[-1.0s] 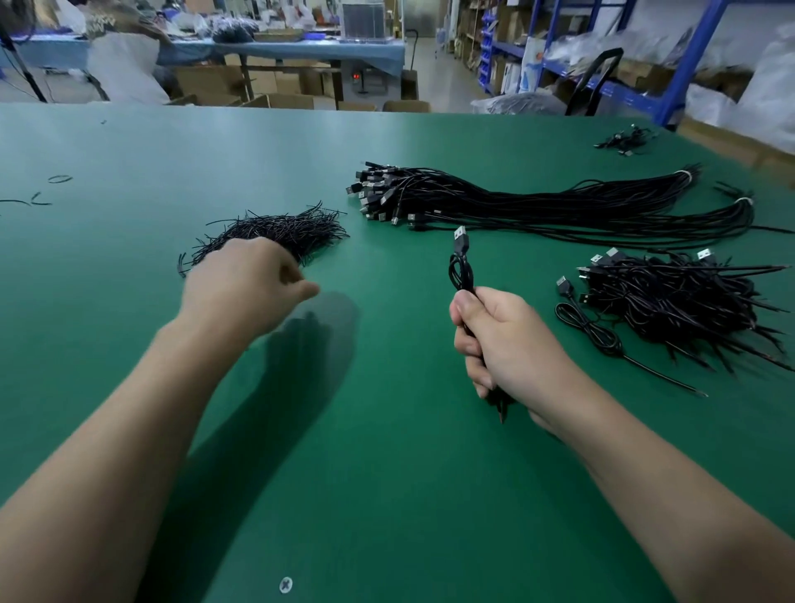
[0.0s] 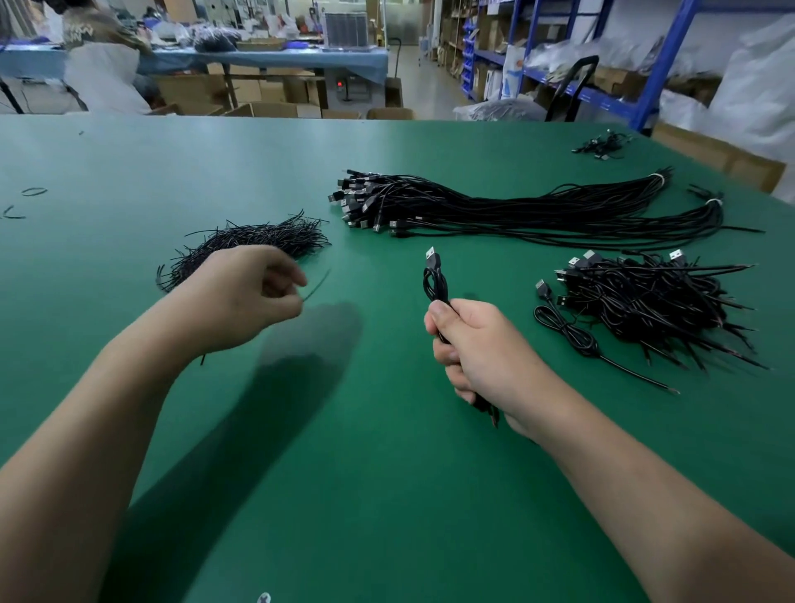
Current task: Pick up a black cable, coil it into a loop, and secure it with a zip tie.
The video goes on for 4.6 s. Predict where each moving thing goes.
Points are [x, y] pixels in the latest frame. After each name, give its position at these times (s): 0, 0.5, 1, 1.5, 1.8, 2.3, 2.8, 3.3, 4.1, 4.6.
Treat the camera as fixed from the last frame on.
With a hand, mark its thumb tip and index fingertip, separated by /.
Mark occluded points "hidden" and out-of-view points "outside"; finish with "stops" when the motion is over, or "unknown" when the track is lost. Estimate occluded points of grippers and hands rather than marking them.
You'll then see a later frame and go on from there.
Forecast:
coiled black USB cable: [450, 331] [433, 336] [431, 322] [451, 316] [442, 307] [421, 318] [434, 316] [427, 315] [441, 303] [431, 306]
thin black twist tie: [308, 293] [443, 302] [440, 306] [453, 295] [447, 293] [424, 312] hidden hidden [435, 305] [424, 304]
left hand: [295, 300]/[303, 289] [408, 314]/[438, 310] [409, 321]/[434, 301] [427, 319]/[415, 305] [414, 313]/[420, 319] [425, 344]/[440, 273] [420, 316]/[435, 300] [413, 324]/[418, 322] [425, 314]/[411, 271] [409, 306]/[422, 276]
right hand: [433, 304]/[431, 336] [424, 330]/[418, 347] [422, 323]/[411, 344] [445, 286]/[438, 329] [440, 283]/[428, 324] [417, 301]/[425, 344] [426, 294]/[405, 328] [422, 320]/[420, 343] [444, 286]/[446, 310] [430, 291]/[411, 315]

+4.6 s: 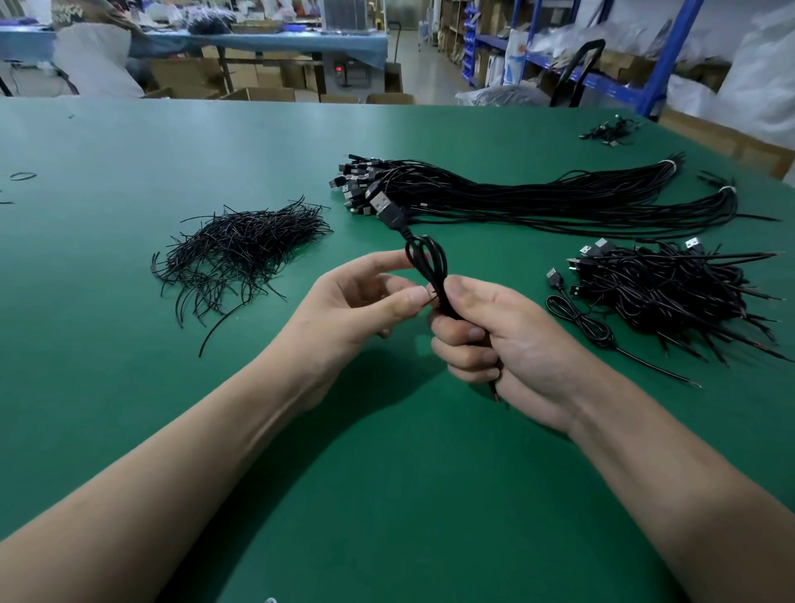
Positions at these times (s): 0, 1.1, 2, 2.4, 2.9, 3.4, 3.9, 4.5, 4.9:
coiled black USB cable: [443, 296] [423, 290] [440, 266] [432, 269] [423, 280] [439, 303] [463, 269] [461, 290] [440, 290]
thin black twist tie: [436, 293] [427, 305] [443, 263] [438, 270] [433, 278] [451, 273] [470, 269] [456, 281] [446, 289]
left hand: [421, 296]/[434, 264] [417, 296]/[429, 297] [437, 277]/[438, 269] [424, 263]/[422, 258] [440, 287]/[430, 283] [429, 259]/[429, 329] [393, 225]/[413, 304] [443, 279]/[436, 272] [454, 301]/[440, 304]
right hand: [443, 280]/[422, 305] [421, 310]/[424, 291] [445, 256]/[452, 287] [437, 273]/[450, 286] [436, 262]/[445, 294] [444, 266]/[453, 297] [471, 259]/[470, 285] [452, 291]/[467, 296] [454, 275]/[463, 309]

